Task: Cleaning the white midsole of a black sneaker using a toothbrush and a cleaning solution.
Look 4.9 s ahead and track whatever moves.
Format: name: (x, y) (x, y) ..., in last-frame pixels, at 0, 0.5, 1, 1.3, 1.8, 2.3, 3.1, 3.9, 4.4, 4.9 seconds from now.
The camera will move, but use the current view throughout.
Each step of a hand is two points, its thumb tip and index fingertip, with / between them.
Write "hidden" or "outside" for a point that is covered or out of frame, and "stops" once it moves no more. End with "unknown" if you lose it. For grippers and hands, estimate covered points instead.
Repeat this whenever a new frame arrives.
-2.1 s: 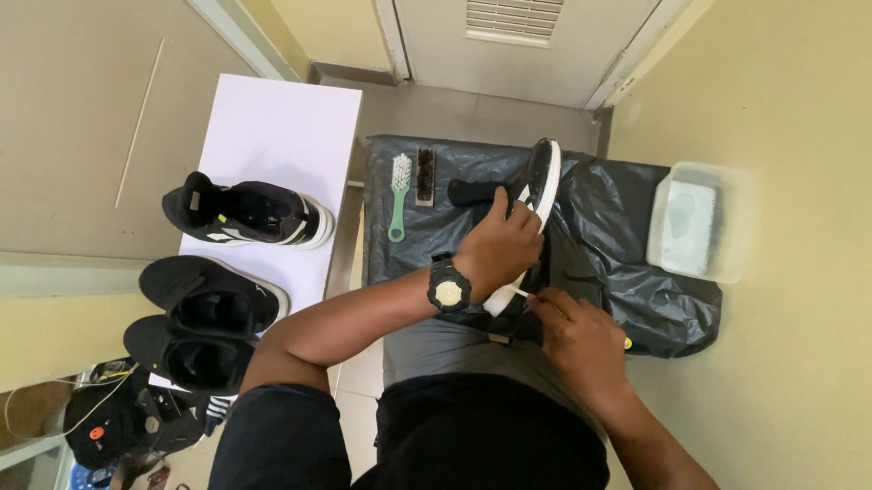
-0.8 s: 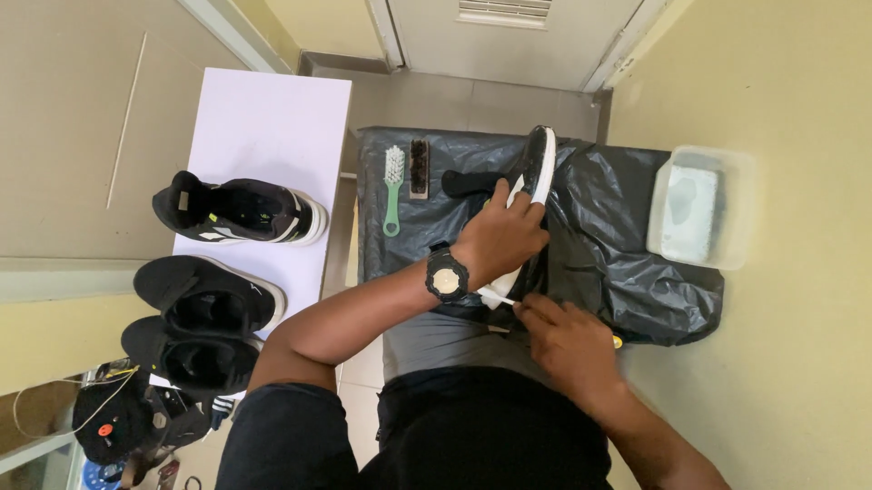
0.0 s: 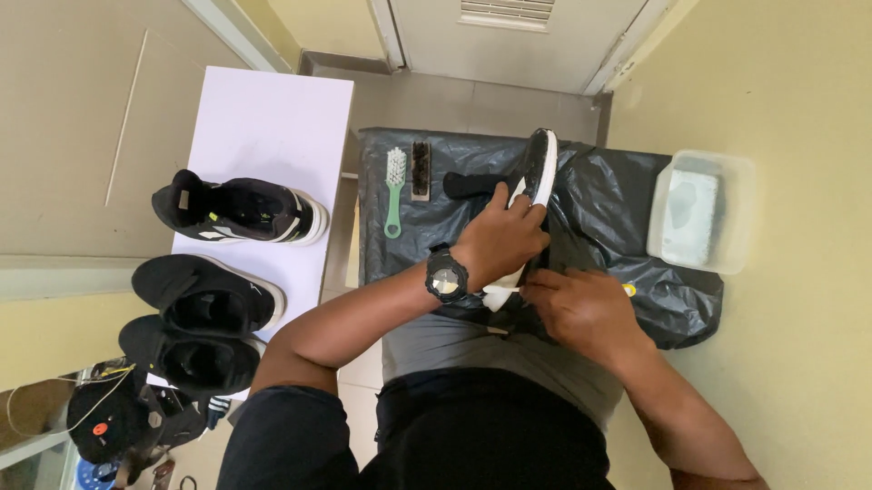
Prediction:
white and yellow toothbrush: (556, 290) (557, 287) (554, 305) (567, 299) (563, 310) (575, 290) (561, 311) (562, 302) (588, 251) (588, 235)
left hand: (536, 231)/(529, 236) (532, 232)/(525, 235) (534, 232)/(528, 235) (535, 233)/(530, 235) (503, 257)/(529, 231) (512, 260)/(532, 234) (504, 258)/(528, 235) (499, 257)/(530, 229) (495, 255)/(521, 214) (509, 257)/(517, 252)
right hand: (538, 296)/(530, 298) (541, 300)/(539, 300) (539, 315)/(538, 319) (555, 313)/(557, 316) (548, 321)/(546, 318) (566, 297)/(557, 296) (550, 315)/(541, 313) (551, 307)/(543, 307) (582, 253)/(570, 248) (578, 235)/(570, 231)

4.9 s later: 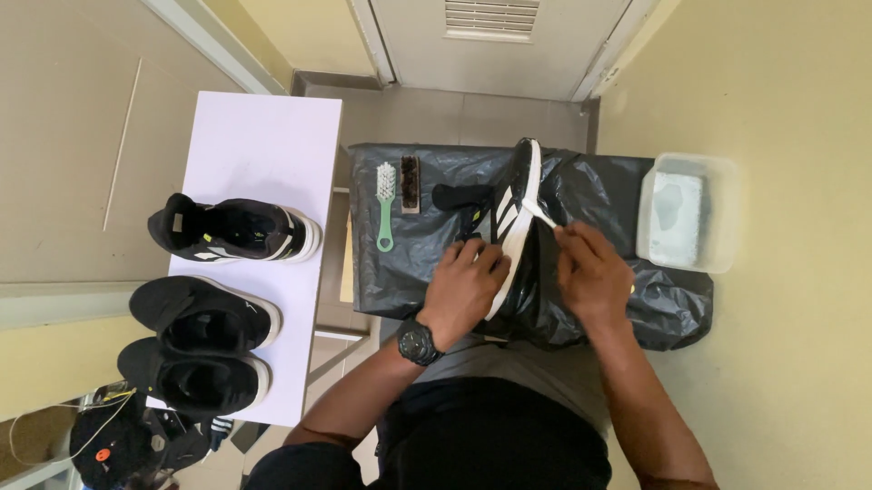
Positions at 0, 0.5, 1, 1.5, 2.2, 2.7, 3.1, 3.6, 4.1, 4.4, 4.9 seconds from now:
white and yellow toothbrush: (575, 242) (558, 281) (578, 216) (551, 283) (570, 238) (551, 269) (582, 195) (546, 254) (563, 209) (559, 189) (548, 216)
left hand: (498, 267)/(507, 262) (508, 298)/(512, 274) (504, 299)/(512, 273) (501, 296)/(513, 273) (503, 296)/(512, 274) stops
right hand: (566, 242)/(558, 239) (548, 284)/(539, 278) (571, 210)/(560, 209) (541, 280)/(530, 277) (557, 232)/(554, 230) (539, 265)/(529, 264) (572, 191)/(559, 188) (535, 258)/(526, 254) (550, 216)/(543, 213) (546, 196)/(543, 198) (535, 219)/(532, 221)

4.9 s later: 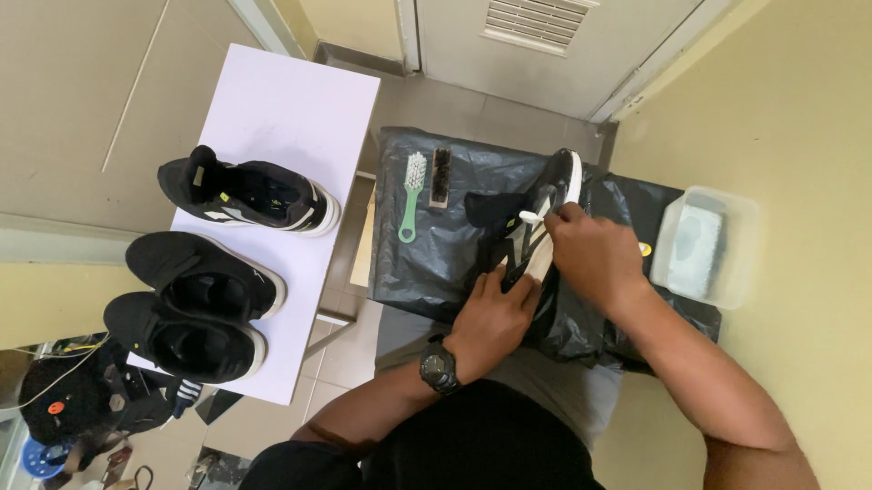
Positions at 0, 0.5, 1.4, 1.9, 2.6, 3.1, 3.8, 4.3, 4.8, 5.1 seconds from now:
white and yellow toothbrush: (580, 231) (598, 181) (609, 180) (595, 246) (627, 149) (630, 201) (634, 155) (624, 192) (618, 159) (597, 140)
right hand: (568, 231)/(562, 234) (582, 185)/(578, 190) (593, 189)/(591, 190) (586, 252)/(574, 254) (614, 150)/(603, 152) (623, 206)/(606, 201) (627, 154)/(610, 151) (617, 194)/(605, 191) (605, 166)/(595, 166) (583, 145)/(582, 159)

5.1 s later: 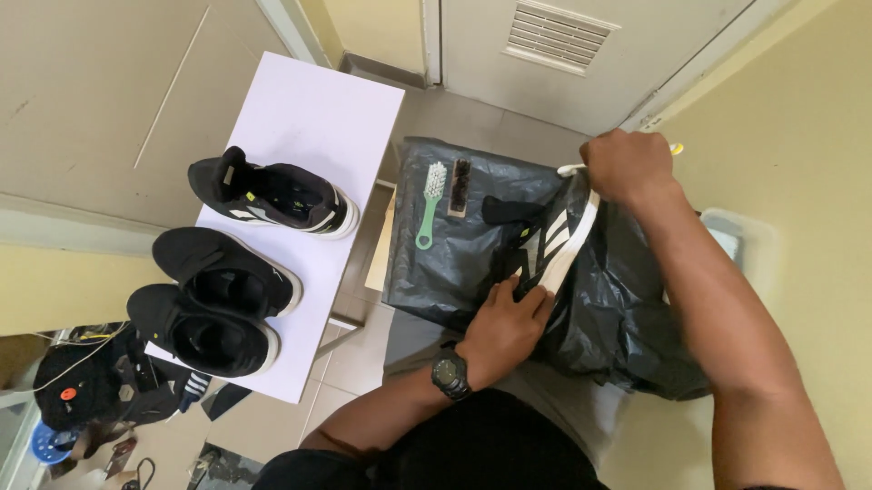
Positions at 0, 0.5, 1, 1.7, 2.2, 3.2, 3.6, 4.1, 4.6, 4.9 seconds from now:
black sneaker with white stripes and white sole: (548, 246) (549, 246) (552, 244) (564, 250) (556, 246) (557, 240) (556, 237) (558, 237) (575, 249) (580, 251)
white and yellow toothbrush: (617, 159) (605, 185) (661, 164) (752, 298) (739, 289) (717, 340) (717, 337) (730, 333) (679, 332) (569, 327)
left hand: (542, 303)/(550, 292) (543, 303)/(549, 294) (523, 324)/(552, 296) (546, 344)/(522, 271) (534, 335)/(506, 272) (538, 326)/(505, 258) (535, 319)/(499, 248) (531, 318)/(497, 248) (511, 310)/(528, 265) (506, 312)/(527, 270)
right hand: (602, 163)/(601, 176) (583, 184)/(593, 205) (663, 188)/(633, 154) (766, 323)/(758, 305) (748, 308)/(742, 290) (716, 361)/(723, 338) (712, 355)/(723, 335) (726, 351)/(741, 334) (674, 344)/(681, 327) (572, 342)/(568, 329)

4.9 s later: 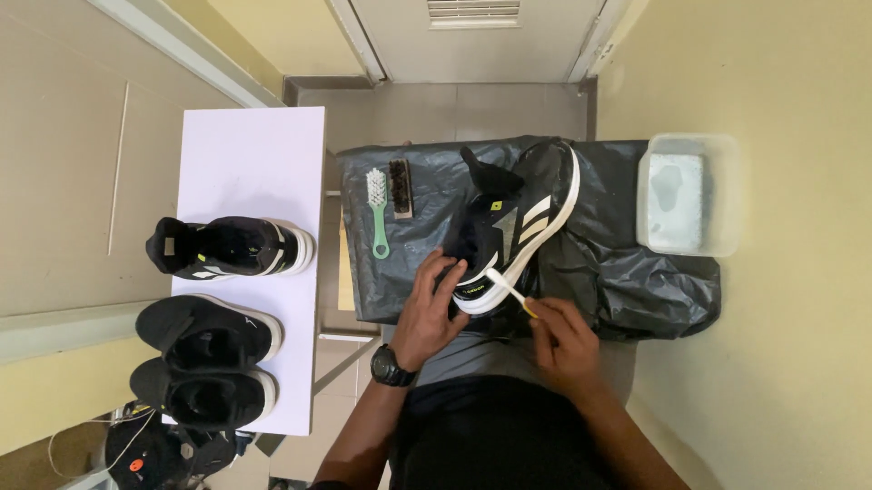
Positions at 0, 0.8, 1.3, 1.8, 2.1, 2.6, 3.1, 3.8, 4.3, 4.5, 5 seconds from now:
white and yellow toothbrush: (526, 304) (542, 283) (546, 288) (542, 305) (521, 321) (521, 317) (518, 316) (536, 315) (541, 265) (540, 281) (545, 293)
left hand: (463, 304)/(464, 260) (477, 297)/(475, 270) (485, 300)/(480, 282) (481, 302)/(469, 274) (482, 303)/(462, 271) (481, 303)/(457, 268) (480, 303)/(456, 267) (478, 300)/(473, 270) (479, 299)/(474, 282) stops
right hand: (533, 318)/(525, 306) (549, 292)/(537, 283) (557, 304)/(544, 295) (557, 321)/(542, 313) (535, 332)/(519, 325) (538, 326)/(522, 326) (530, 323)/(517, 323) (551, 321)/(533, 322) (555, 277)/(541, 270) (555, 297)/(544, 291) (555, 312)/(547, 306)

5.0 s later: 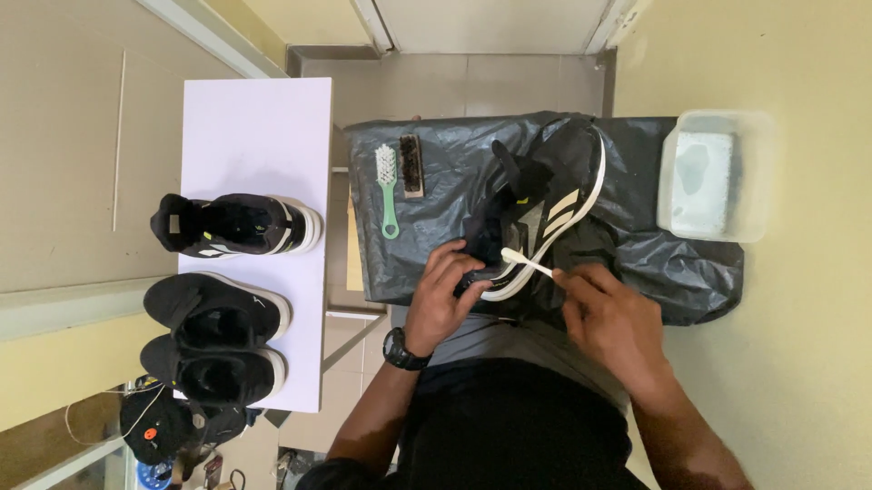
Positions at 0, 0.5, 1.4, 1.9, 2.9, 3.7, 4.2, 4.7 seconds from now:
white and yellow toothbrush: (557, 275) (555, 248) (562, 265) (562, 269) (557, 242) (568, 233) (571, 224) (582, 223)
right hand: (567, 295)/(558, 288) (573, 269)/(555, 255) (583, 290)/(566, 272) (580, 285)/(564, 275) (563, 255)/(556, 252) (575, 248)/(563, 237) (579, 228)/(569, 221) (592, 236)/(581, 226)

